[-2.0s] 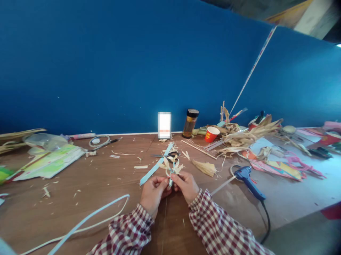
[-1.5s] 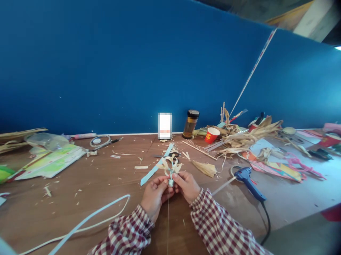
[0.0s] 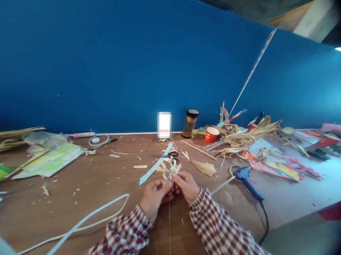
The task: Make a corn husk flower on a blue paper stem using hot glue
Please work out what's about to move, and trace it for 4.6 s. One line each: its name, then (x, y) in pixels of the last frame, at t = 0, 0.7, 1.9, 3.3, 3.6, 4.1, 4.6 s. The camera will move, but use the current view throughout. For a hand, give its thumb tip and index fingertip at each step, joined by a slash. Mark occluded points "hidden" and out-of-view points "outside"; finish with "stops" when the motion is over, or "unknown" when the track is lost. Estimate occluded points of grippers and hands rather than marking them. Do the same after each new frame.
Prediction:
left hand: (175, 182)/(171, 186) (168, 177)/(170, 180) (169, 179)/(168, 175) (171, 179)/(167, 185) (170, 180)/(167, 183) (170, 179)/(168, 179) (171, 180)/(167, 182)
right hand: (171, 174)/(168, 182) (174, 173)/(174, 170) (176, 172)/(174, 176) (169, 180)/(171, 184) (168, 182)/(170, 184) (168, 182)/(170, 183) (168, 183)/(171, 186)

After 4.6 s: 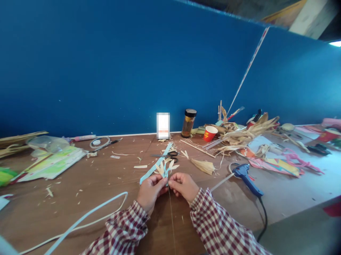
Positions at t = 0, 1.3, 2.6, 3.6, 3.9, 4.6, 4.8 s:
corn husk flower with blue paper and wire stem: (166, 173) (166, 180) stops
blue hot glue gun: (244, 174) (244, 174) (244, 174) (265, 166) (274, 170) (193, 186) (193, 180)
left hand: (170, 178)/(167, 181) (164, 184)/(162, 190) (171, 220)/(172, 197) stops
right hand: (167, 182)/(171, 184) (170, 188)/(171, 190) (211, 200)/(210, 199) (268, 174)/(265, 173) (274, 174)/(270, 180) (193, 198)/(192, 201) (198, 196)/(196, 175)

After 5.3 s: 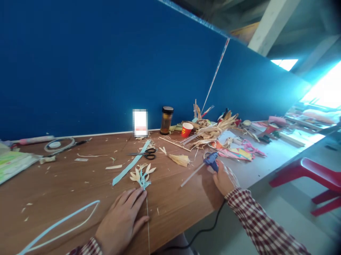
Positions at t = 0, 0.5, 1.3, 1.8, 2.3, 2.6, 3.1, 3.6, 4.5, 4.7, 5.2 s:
right hand: (216, 172)/(216, 160) (215, 172)/(216, 164) (149, 183)/(149, 184) (153, 187)/(151, 188) (153, 187)/(152, 185) (154, 189)/(148, 190) (158, 194)/(148, 192) (160, 194)/(151, 191) (186, 181)/(181, 175) (209, 173)/(212, 169) (221, 169)/(222, 166)

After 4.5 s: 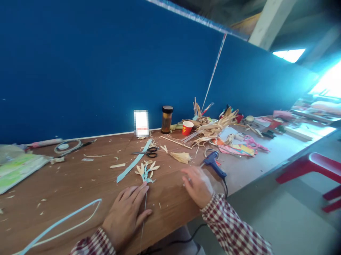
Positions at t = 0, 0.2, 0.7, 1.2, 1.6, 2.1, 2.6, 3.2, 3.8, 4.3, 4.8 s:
blue hot glue gun: (213, 160) (213, 160) (218, 157) (226, 149) (183, 172) (164, 176) stops
right hand: (186, 177)/(182, 171) (210, 169)/(212, 165) (221, 165)/(223, 162) (230, 159)/(229, 156) (189, 175)/(183, 181) (169, 176)/(163, 189) (167, 177)/(164, 191) (169, 177)/(166, 193) stops

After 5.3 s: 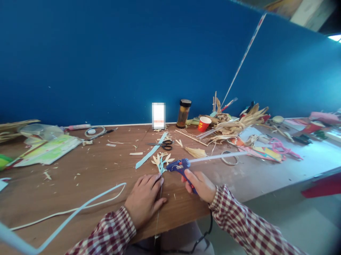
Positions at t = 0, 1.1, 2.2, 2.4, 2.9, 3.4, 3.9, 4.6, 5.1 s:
corn husk flower with blue paper and wire stem: (161, 165) (161, 165) (161, 165) (161, 165) (161, 165) (161, 165) (161, 164) (160, 159) (157, 159)
blue hot glue gun: (181, 168) (186, 167) (184, 168) (179, 170) (219, 159) (226, 158) (234, 158) stops
left hand: (165, 198)/(165, 180) (164, 198)/(165, 180) (164, 198)/(165, 180) (164, 198)/(165, 180) (164, 197)/(164, 180) (163, 197)/(165, 180) (164, 197)/(165, 180) (154, 168)/(154, 167) (162, 161)/(161, 159)
right hand: (185, 170)/(182, 184) (191, 169)/(187, 183) (188, 170)/(186, 185) (184, 172)/(183, 187) (223, 167)/(223, 159) unknown

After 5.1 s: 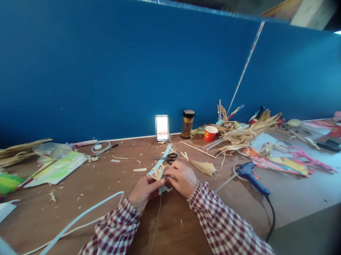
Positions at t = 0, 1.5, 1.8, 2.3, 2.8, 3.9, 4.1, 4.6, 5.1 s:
corn husk flower with blue paper and wire stem: (161, 177) (152, 168) (153, 168) (153, 168) (154, 169) (155, 170) (154, 170) (155, 171) (156, 172)
left hand: (166, 180)/(165, 177) (152, 172)/(151, 171) (153, 172)/(153, 171) (153, 171)/(152, 171) (155, 173)/(153, 173) (158, 174)/(155, 174) (158, 173)/(156, 174) (160, 174)/(157, 174) (161, 175)/(158, 173)
right hand: (169, 177)/(164, 175) (168, 168)/(166, 174) (162, 178)/(168, 171) (164, 174)/(168, 170) (170, 165)/(172, 174) (165, 176)/(170, 172) (164, 176)/(170, 172) (164, 175)/(172, 172) (166, 181)/(167, 178)

